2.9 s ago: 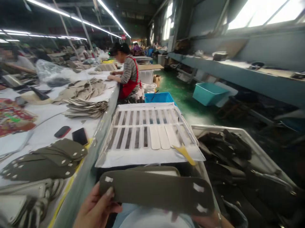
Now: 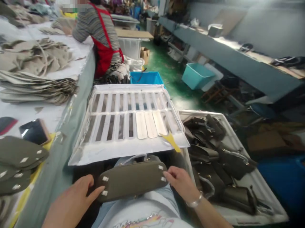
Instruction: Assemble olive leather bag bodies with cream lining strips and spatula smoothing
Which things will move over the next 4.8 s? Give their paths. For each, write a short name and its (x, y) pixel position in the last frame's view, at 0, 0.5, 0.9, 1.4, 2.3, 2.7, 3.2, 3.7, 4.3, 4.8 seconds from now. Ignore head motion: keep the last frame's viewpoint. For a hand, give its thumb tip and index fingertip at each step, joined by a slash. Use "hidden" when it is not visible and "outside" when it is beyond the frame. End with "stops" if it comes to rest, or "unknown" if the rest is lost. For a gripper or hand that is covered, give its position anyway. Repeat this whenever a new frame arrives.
olive oval leather base panel: (132, 181) (128, 182) (131, 180) (130, 179) (112, 182) (107, 187) (108, 181) (123, 178) (130, 180) (135, 180)
left hand: (101, 187)/(92, 189) (160, 189)/(159, 163) (158, 187)/(161, 164) (164, 189)/(164, 169) (95, 184)/(93, 192) (96, 186)/(90, 193) (97, 185)/(92, 187) (100, 183)/(103, 171) (125, 197)/(125, 169) (124, 179)/(127, 169)
right hand: (165, 172)/(170, 180) (167, 174)/(172, 181) (168, 174)/(174, 181) (167, 172)/(172, 178) (112, 197)/(104, 171) (109, 195)/(103, 173) (108, 195)/(105, 172) (132, 190)/(129, 166) (135, 194)/(133, 166) (142, 174)/(144, 167)

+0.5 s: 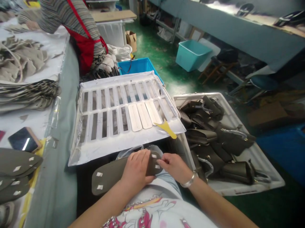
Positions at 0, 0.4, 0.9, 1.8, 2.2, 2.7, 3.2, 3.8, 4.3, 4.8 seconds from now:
olive oval leather base panel: (120, 173) (123, 171) (122, 171) (104, 175) (100, 180) (101, 175) (116, 170) (122, 172) (127, 171) (129, 169)
left hand: (153, 175)/(151, 152) (152, 173)/(152, 152) (156, 175)/(155, 157) (88, 180)/(88, 187) (89, 181)/(84, 188) (91, 180)/(87, 182) (93, 178)/(97, 167) (119, 187)/(117, 161) (115, 171)/(118, 162) (97, 179)/(103, 165)
right hand: (158, 160)/(164, 167) (160, 160)/(165, 166) (159, 159)/(164, 163) (107, 189)/(97, 166) (103, 187)/(95, 169) (103, 187)/(97, 167) (125, 180)/(121, 159) (128, 183)/(125, 158) (133, 164)/(136, 157) (144, 158)/(143, 151)

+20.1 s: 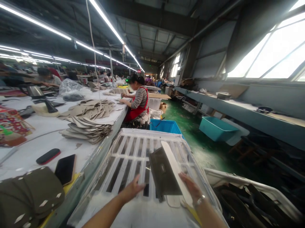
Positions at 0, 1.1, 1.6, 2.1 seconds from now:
cream lining strip with olive pocket: (173, 171) outside outside outside
right hand: (179, 175)/(177, 175) outside outside outside

